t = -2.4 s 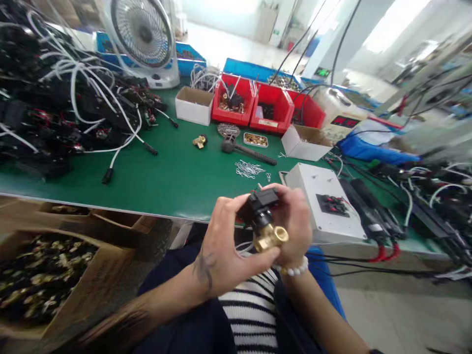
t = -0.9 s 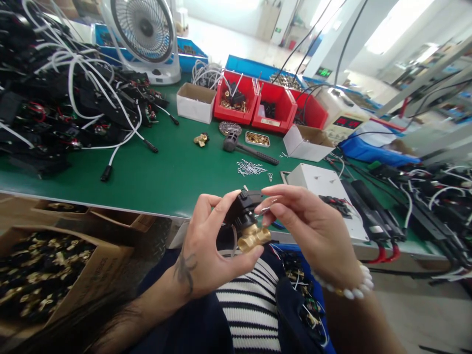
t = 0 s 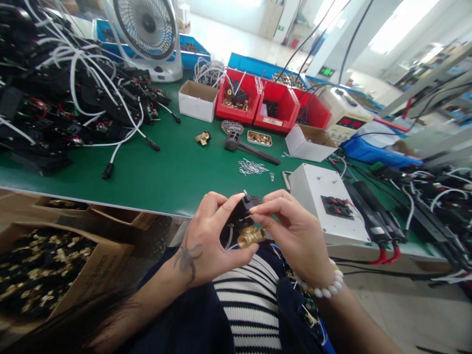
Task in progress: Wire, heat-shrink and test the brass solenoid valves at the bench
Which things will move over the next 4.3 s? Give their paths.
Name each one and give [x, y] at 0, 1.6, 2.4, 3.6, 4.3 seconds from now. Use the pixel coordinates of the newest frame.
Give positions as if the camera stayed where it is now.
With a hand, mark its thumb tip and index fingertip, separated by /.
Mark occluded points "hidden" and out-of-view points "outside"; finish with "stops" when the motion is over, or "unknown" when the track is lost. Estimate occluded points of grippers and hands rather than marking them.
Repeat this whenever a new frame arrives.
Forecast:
brass valve with black actuator housing: [246, 220] [241, 207] [242, 208] [241, 208] [237, 206]
blue-handled cutting pliers: hidden [378, 172] [331, 190] [267, 208] [261, 201]
small metal retaining clip: [250, 213] [241, 204] [242, 207] hidden hidden
left hand: [254, 241]/[249, 194] [244, 224]/[240, 188] [245, 226]/[242, 189] [245, 225]/[241, 189] [242, 222]/[236, 187]
right hand: [255, 212]/[252, 215] [306, 192]/[309, 184] [297, 199]/[301, 195] [289, 205]/[290, 203] [262, 210]/[271, 200]

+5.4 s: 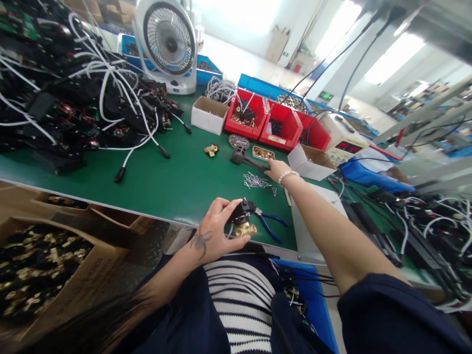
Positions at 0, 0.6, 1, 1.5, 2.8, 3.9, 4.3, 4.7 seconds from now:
dark gray mallet: [249, 161] [346, 176] [369, 188] [294, 210] [343, 199] [261, 202] [255, 208] [261, 202]
left hand: [247, 235]/[243, 201] [247, 233]/[241, 199] [248, 233]/[241, 200] [248, 234]/[243, 201] [251, 236]/[246, 203] [249, 234]/[242, 219] stops
right hand: [261, 158]/[264, 163] [343, 206]/[323, 224] [352, 225]/[334, 248] [316, 239]/[324, 262] [322, 233]/[331, 259] [255, 234]/[250, 216] [255, 236]/[250, 219] [269, 227]/[264, 222]

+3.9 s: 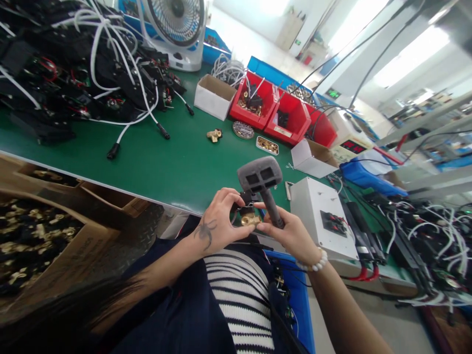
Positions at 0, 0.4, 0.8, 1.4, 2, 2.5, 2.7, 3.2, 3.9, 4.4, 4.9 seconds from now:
dark gray mallet: [265, 192] [259, 198] [267, 192] [375, 212] [296, 216] [352, 203] [283, 218] [303, 195] [262, 193] [290, 216] [343, 204]
left hand: [248, 224]/[243, 208] [251, 225]/[245, 208] [251, 225]/[245, 210] [253, 224]/[248, 192] [252, 224]/[248, 191] [252, 223]/[249, 191] [253, 224]/[250, 191] [251, 222]/[243, 206] stops
right hand: [255, 224]/[251, 206] [255, 226]/[250, 209] [272, 218]/[265, 213] [349, 236]/[329, 256] [310, 236]/[318, 259] [326, 227]/[324, 253] [301, 236]/[317, 260] [277, 226]/[275, 212] [266, 220]/[263, 210] [305, 231]/[308, 254] [327, 221]/[315, 247]

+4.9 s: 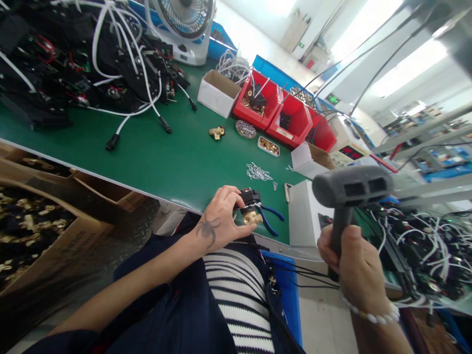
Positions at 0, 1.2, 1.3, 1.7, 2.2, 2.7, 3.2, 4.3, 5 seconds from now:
dark gray mallet: [344, 208] [279, 217] [301, 215] [334, 207] [276, 216] [262, 202] [324, 199] [302, 210] [267, 204]
right hand: [328, 225]/[314, 250] [301, 230]/[308, 254] [309, 227]/[312, 254] [320, 222]/[316, 250] [294, 227]/[303, 252] [253, 224]/[255, 218] [312, 214]/[295, 227] [300, 226]/[306, 246] [262, 227]/[260, 208]

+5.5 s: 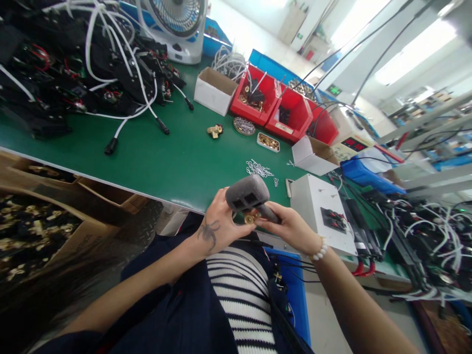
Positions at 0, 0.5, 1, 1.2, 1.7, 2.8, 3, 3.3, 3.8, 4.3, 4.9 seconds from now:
brass valve with black actuator housing: [250, 214] [250, 205] [251, 203] [251, 204] [248, 203] [245, 203] [249, 202] [250, 201] [246, 202] [250, 201] [248, 205]
dark gray mallet: [257, 203] [289, 211] [304, 201] [304, 204] [277, 208] [274, 209] [310, 200] [311, 199] [275, 209] [316, 195] [273, 197]
right hand: [257, 220]/[253, 213] [300, 225]/[304, 245] [301, 218]/[304, 241] [305, 216]/[308, 239] [296, 218]/[303, 241] [285, 220]/[297, 240] [293, 215]/[300, 236] [291, 215]/[300, 235] [285, 219]/[298, 238] [296, 210]/[303, 232] [279, 206]/[283, 222]

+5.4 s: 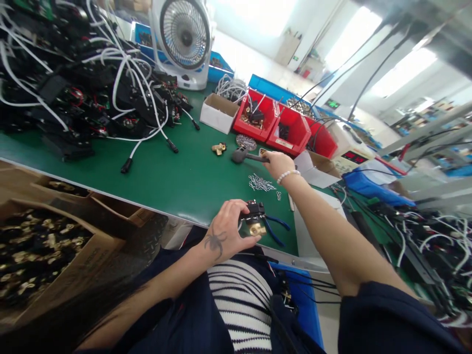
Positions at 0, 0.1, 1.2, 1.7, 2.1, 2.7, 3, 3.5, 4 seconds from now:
brass valve with black actuator housing: [255, 218] [253, 218] [312, 260] [290, 241] [293, 253] [295, 262] [298, 263] [304, 272] [292, 256]
left hand: [254, 235]/[247, 214] [253, 235]/[246, 213] [301, 263]/[306, 267] [294, 236]/[279, 220] [302, 241]/[284, 233] [303, 253]/[288, 240] [313, 285]/[295, 245] [319, 310]/[302, 249] [298, 249]/[286, 232]
right hand: [263, 151]/[262, 159] [261, 160]/[264, 160] [321, 267]/[325, 244] [320, 235]/[308, 216] [321, 203]/[322, 200] [323, 197]/[321, 199] [322, 196]/[322, 200] [324, 195]/[322, 200] [325, 193]/[323, 202]

